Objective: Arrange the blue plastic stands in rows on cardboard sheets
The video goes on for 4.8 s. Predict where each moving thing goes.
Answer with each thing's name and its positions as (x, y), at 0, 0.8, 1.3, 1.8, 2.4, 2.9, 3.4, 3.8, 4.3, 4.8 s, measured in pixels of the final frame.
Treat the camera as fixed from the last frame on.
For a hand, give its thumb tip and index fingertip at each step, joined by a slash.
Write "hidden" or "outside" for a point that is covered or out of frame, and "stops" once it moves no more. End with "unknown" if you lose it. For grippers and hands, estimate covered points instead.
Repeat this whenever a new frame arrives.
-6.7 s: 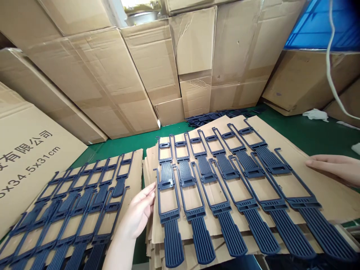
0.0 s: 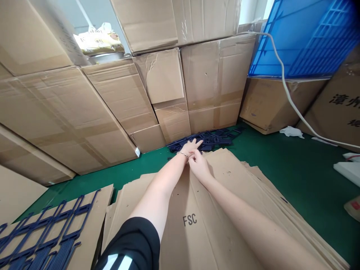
blue plastic stand: hidden hidden (167, 127) (150, 158) (172, 207) (208, 186) (192, 189) (179, 191) (161, 240) (131, 208)
blue plastic stand: hidden hidden (167, 124) (154, 168) (170, 199) (168, 189) (60, 268) outside outside outside
blue plastic stand: hidden (182, 147) (165, 131) (169, 184) (172, 239) (167, 240) outside outside outside outside
left hand: (199, 151)/(201, 143) (181, 150)/(179, 144) (164, 142)/(165, 133) (151, 167)/(152, 167) (169, 206)/(170, 199) (167, 204)/(165, 200) outside outside outside outside
right hand: (192, 159)/(189, 154) (183, 164)/(185, 164) (181, 164)/(186, 163) (185, 158)/(186, 157) (175, 175)/(177, 174) (193, 158)/(192, 166) unknown

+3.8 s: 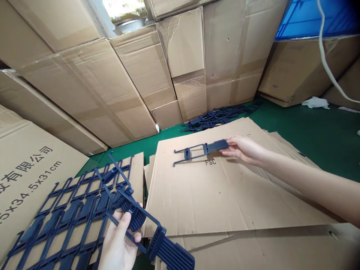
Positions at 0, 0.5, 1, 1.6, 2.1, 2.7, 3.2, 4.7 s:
blue plastic stand: (202, 150) (191, 181) (165, 161) (164, 161) (164, 161) (164, 161) (164, 161) (161, 163)
blue plastic stand: (124, 195) (119, 194) (149, 193) (195, 154) (187, 159) (176, 159) stops
blue plastic stand: (155, 240) (147, 245) (169, 258) (175, 255) (171, 254) (176, 208) (231, 155) (195, 162)
left hand: (134, 210)/(129, 209) (128, 210)/(121, 210) (157, 214)/(150, 203) (167, 208)/(167, 196) (159, 208)/(159, 196) (144, 187)/(149, 174) (183, 201)/(183, 184) (160, 186)/(171, 169)
right hand: (227, 143)/(226, 140) (202, 183)/(190, 181) (164, 162)/(159, 162) (191, 139)/(196, 144) (178, 153)/(183, 157) (169, 157)/(173, 170) (227, 159)/(227, 158) (172, 169)/(171, 154)

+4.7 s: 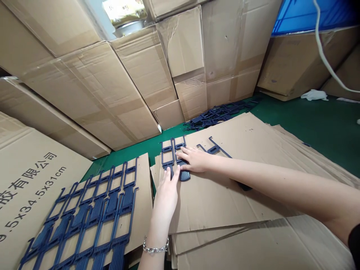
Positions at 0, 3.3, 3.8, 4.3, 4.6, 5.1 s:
blue plastic stand: (182, 159) (180, 149) stops
blue plastic stand: hidden (216, 116) (223, 106) (214, 97) (207, 128) (204, 184)
blue plastic stand: hidden hidden hidden (210, 107) (196, 131) (192, 173)
blue plastic stand: hidden hidden hidden (213, 109) (202, 136) (195, 183)
right hand: (179, 167)/(176, 153) (210, 119)/(211, 117) (214, 107)/(214, 109) (216, 97)/(213, 96) (196, 126)/(194, 128) (192, 161)/(188, 161)

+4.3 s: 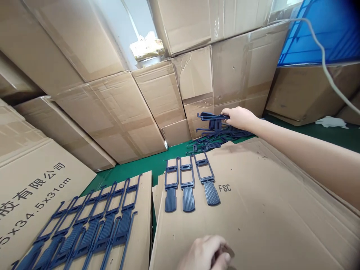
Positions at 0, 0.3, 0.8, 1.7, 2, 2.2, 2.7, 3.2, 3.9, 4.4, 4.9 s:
blue plastic stand: (224, 120) (218, 157) (213, 224) (237, 199) (251, 194) (247, 195) (229, 183) (223, 184) (219, 178) stops
blue plastic stand: (219, 129) (205, 158) (199, 205) (183, 186) (183, 186) (183, 187) (185, 188) (183, 188) (192, 196) (218, 197) (253, 173)
blue plastic stand: (222, 132) (211, 164) (202, 219) (188, 207) (186, 208) (185, 208) (191, 213) (187, 209) (191, 218) (190, 220) (193, 219)
left hand: (225, 259)/(231, 253) (197, 204)/(190, 182) (199, 193)/(201, 187) (187, 193)/(186, 181) (184, 195)/(184, 183) (184, 195)/(184, 183) (190, 196)/(189, 183) (186, 194)/(186, 182) (191, 196)/(198, 191) (188, 194)/(200, 194) (189, 195)/(199, 196)
right hand: (226, 121)/(222, 119) (205, 153)/(204, 154) (200, 191)/(196, 190) (226, 174)/(229, 181) (240, 172)/(244, 174) (242, 182)/(239, 166) (222, 181)/(218, 168) (216, 183)/(213, 169) (209, 179)/(204, 169) (223, 182)/(212, 179) (252, 173)/(257, 158)

